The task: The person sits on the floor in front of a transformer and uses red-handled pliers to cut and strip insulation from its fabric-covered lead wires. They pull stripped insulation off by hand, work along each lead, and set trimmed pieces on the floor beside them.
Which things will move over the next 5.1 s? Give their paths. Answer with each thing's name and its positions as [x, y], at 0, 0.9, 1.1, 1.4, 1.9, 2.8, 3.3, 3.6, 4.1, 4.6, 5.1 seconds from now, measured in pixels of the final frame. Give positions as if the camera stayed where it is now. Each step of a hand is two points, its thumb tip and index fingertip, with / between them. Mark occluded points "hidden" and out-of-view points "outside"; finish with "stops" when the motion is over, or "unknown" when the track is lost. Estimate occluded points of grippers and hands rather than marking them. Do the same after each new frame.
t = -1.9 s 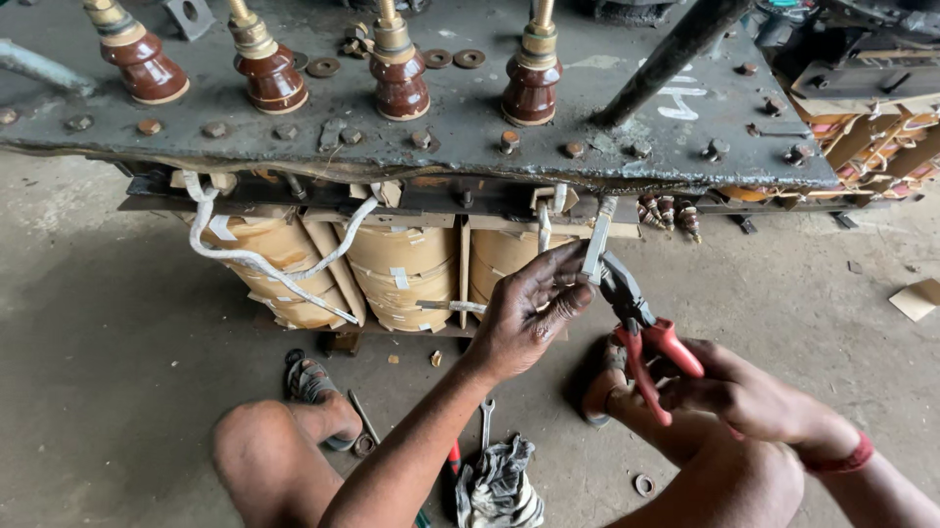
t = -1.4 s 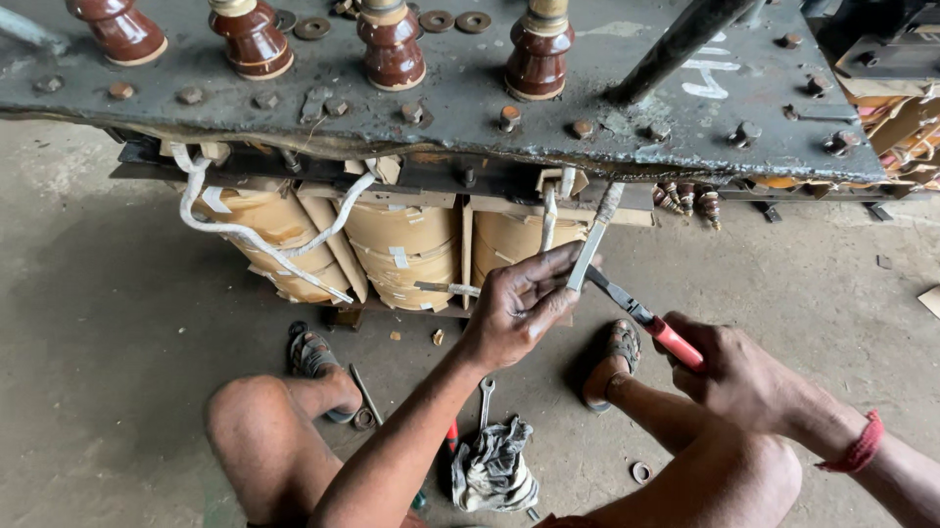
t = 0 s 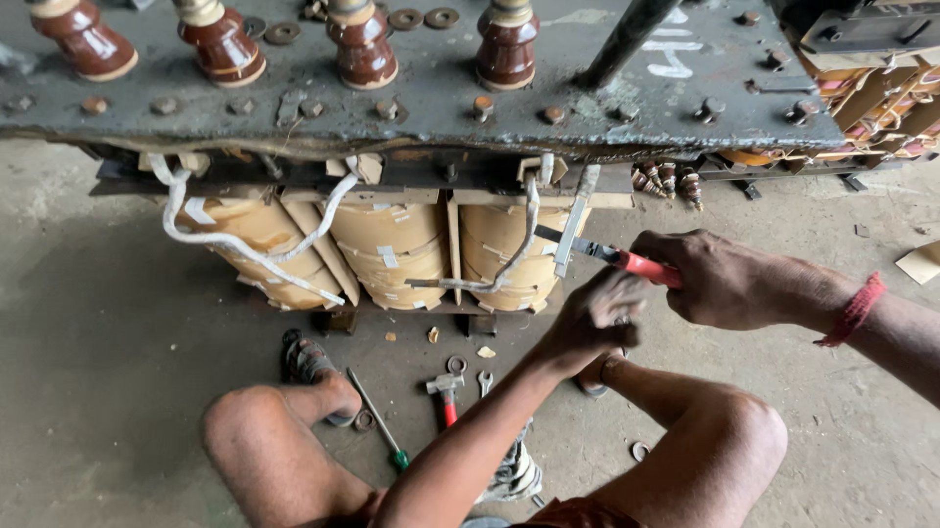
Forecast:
red-handled pliers: [617, 258] [635, 239] [641, 247] [658, 273] [639, 296] [627, 300] [568, 407] [506, 433] [522, 439] [577, 414] [639, 330]
left hand: [645, 326]/[649, 245] [663, 269]/[671, 276] [650, 271]/[666, 267] [610, 334]/[627, 250] [577, 230]/[592, 229] [577, 213]/[593, 227] [497, 292]/[527, 292] [492, 359]/[502, 378] [505, 272]/[536, 292] [576, 242]/[577, 275] [569, 243]/[582, 230]
right hand: [667, 296]/[628, 266] [690, 293]/[707, 286] [690, 305]/[726, 295] [719, 323]/[685, 263] [690, 348]/[690, 326] [668, 341]/[663, 322] [585, 462]/[569, 461] [516, 479]/[509, 455] [548, 486]/[516, 439] [604, 512]/[540, 421] [665, 405]/[645, 348]

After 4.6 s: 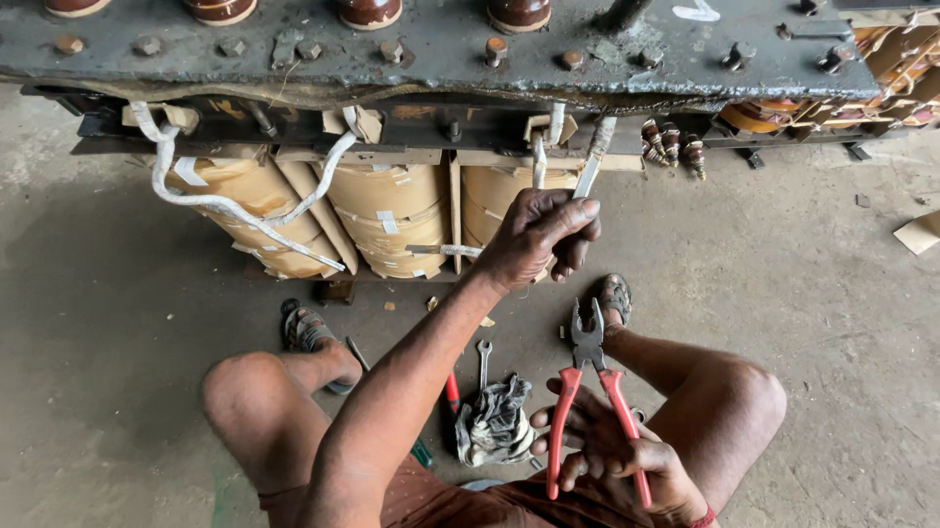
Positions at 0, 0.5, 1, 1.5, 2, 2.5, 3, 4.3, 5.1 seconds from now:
red-handled pliers: [590, 378] [653, 295] [667, 223] [658, 226] [655, 235] [665, 240] [645, 229] [653, 261] [530, 377]
left hand: [594, 202]/[593, 237] [585, 204]/[598, 191] [579, 218]/[605, 207] [702, 242]/[713, 183] [664, 233]/[703, 228] [691, 234]/[700, 252] [648, 290]/[679, 213] [608, 143]/[631, 153] [479, 260]/[484, 274]
right hand: [619, 471]/[553, 386] [679, 368]/[657, 313] [729, 282]/[726, 260] [696, 287]/[693, 263] [704, 298]/[709, 282] [729, 306]/[724, 311] [696, 310]/[682, 290] [683, 311]/[678, 284] [536, 429]/[519, 406]

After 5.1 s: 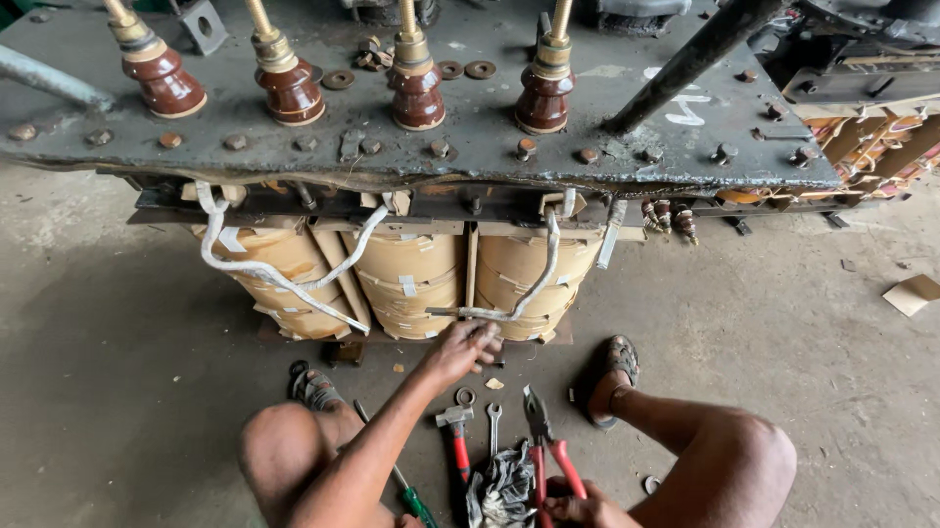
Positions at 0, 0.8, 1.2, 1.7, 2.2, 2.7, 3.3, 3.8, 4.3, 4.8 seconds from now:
red-handled pliers: [546, 443] [574, 354] [573, 324] [568, 318] [528, 299] [537, 302] [531, 304] [521, 305] [572, 317] [596, 334]
flat silver strip lead: [611, 235] [611, 235] [611, 235] [605, 235] [588, 225] [572, 225] [564, 227] [567, 227] [594, 238] [624, 229]
left hand: [494, 323]/[498, 338] [557, 323]/[567, 335] [568, 289]/[579, 293] [603, 210]/[650, 209] [561, 236]/[601, 232] [567, 203]/[598, 219] [559, 202]/[589, 223] [562, 200]/[581, 227] [587, 208]/[606, 235] [566, 221]/[591, 240]
right hand: [555, 499]/[536, 474] [583, 460]/[527, 368] [562, 412]/[518, 339] [544, 412]/[493, 350] [503, 397]/[471, 309] [533, 396]/[489, 307] [528, 398]/[480, 317] [505, 404]/[470, 302] [598, 427]/[523, 357] [633, 430]/[566, 349]

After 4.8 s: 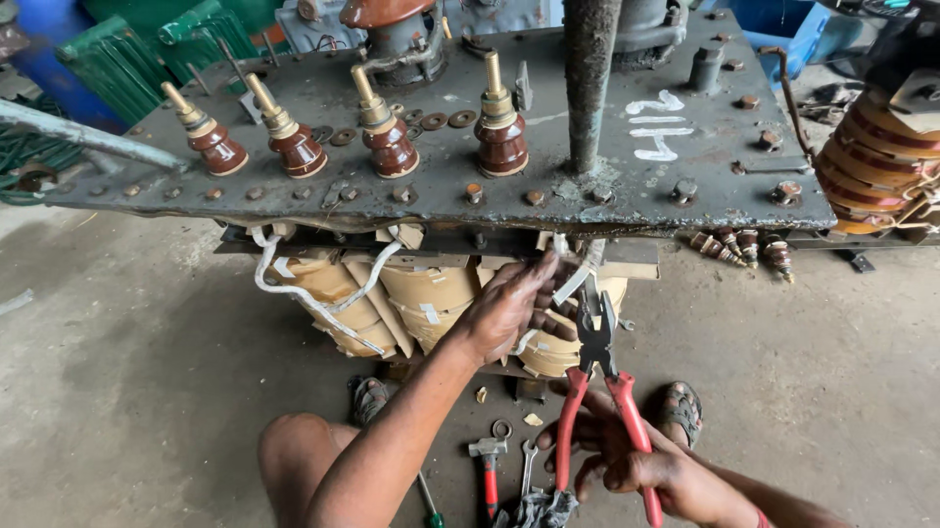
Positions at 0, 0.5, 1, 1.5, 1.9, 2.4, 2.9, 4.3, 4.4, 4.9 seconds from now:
red-handled pliers: [598, 375] [665, 366] [690, 338] [689, 306] [740, 246] [663, 368] [589, 341] [581, 312] [586, 318] [589, 308]
flat silver strip lead: [585, 273] [585, 273] [585, 273] [599, 266] [612, 231] [632, 241] [628, 249] [611, 246] stops
left hand: [557, 257]/[591, 276] [612, 331]/[638, 337] [685, 353]/[720, 336] [678, 308]/[708, 275] [726, 214]/[741, 199] [675, 392]/[701, 372] [576, 305]/[612, 292] [622, 293]/[593, 322] [631, 291]/[606, 318] [607, 281]/[637, 291]
right hand: [623, 486]/[570, 389] [697, 461]/[670, 400] [725, 410]/[724, 393] [716, 383]/[781, 310] [842, 341]/[833, 195] [672, 429]/[687, 397] [583, 411]/[574, 348] [574, 380]/[550, 365] [576, 365]/[573, 343] [538, 342]/[634, 322]

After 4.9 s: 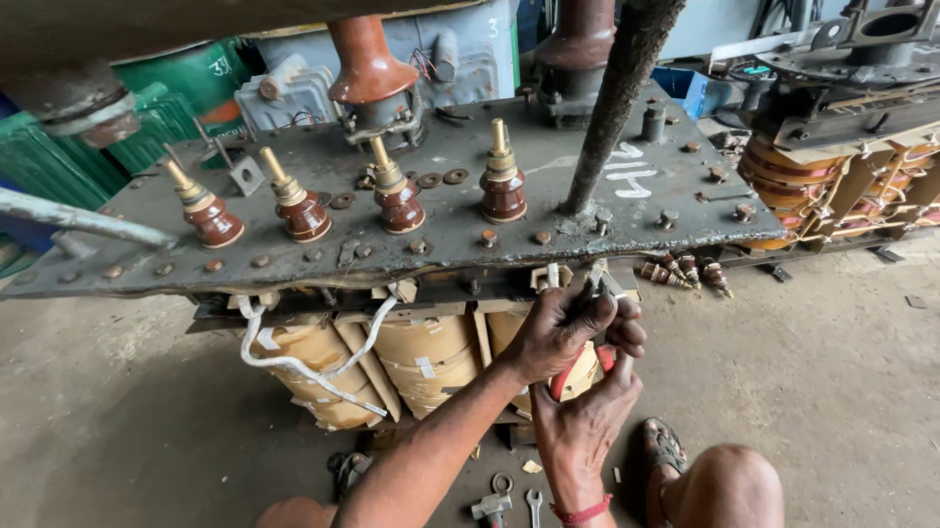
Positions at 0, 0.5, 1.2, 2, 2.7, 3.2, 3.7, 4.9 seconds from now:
red-handled pliers: [587, 334] [591, 345] [600, 348] [568, 351] [621, 359] [605, 351] [603, 367] [579, 338]
flat silver strip lead: [599, 279] [612, 283] [602, 283] [591, 287] [586, 279] [577, 280] [600, 280] [588, 278]
left hand: [605, 306]/[628, 313] [626, 354]/[607, 364] [618, 346]/[622, 332] [604, 349]/[597, 349] [619, 322]/[625, 322] [610, 319]/[621, 320] [667, 367]/[634, 382] [648, 328]/[611, 344]
right hand: [542, 375]/[629, 342] [555, 375]/[616, 358] [598, 391]/[606, 371] [569, 412]/[530, 372] [625, 427]/[569, 380] [606, 409]/[561, 386] [588, 428]/[549, 395] [568, 394]/[549, 340]

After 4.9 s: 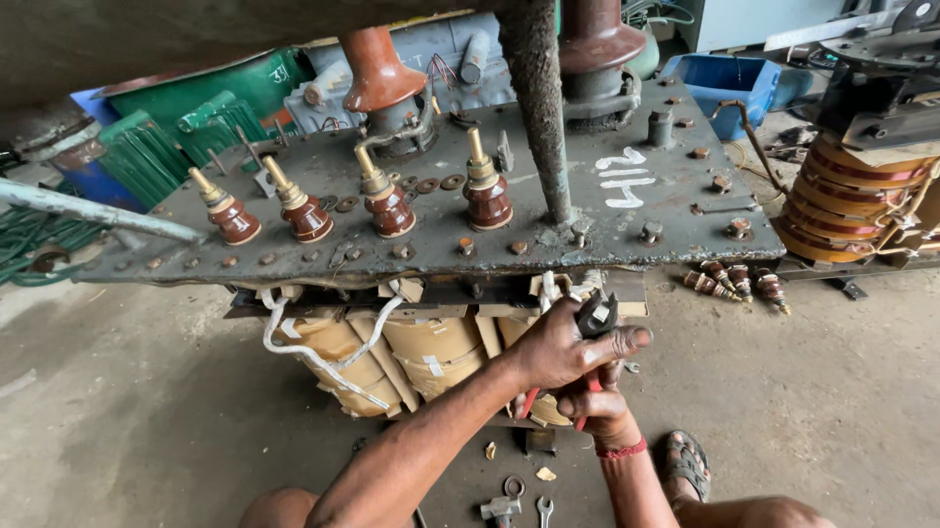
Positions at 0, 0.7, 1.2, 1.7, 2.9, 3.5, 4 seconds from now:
red-handled pliers: [582, 349] [540, 350] [540, 358] [538, 355] [607, 344] [559, 354] [535, 410]
flat silver strip lead: [592, 287] [573, 287] [581, 295] [575, 294] [600, 302] [589, 299] [589, 299]
left hand: [641, 345]/[606, 359] [578, 333]/[595, 336] [580, 299]/[602, 334] [576, 311]/[590, 353] [602, 369]/[609, 351] [536, 365]/[559, 357] [527, 418]/[560, 408]
right hand: [573, 405]/[559, 348] [535, 403]/[510, 358] [534, 409]/[512, 369] [529, 428]/[500, 395] [644, 380]/[626, 371] [570, 410]/[562, 410] [549, 445]/[558, 408]

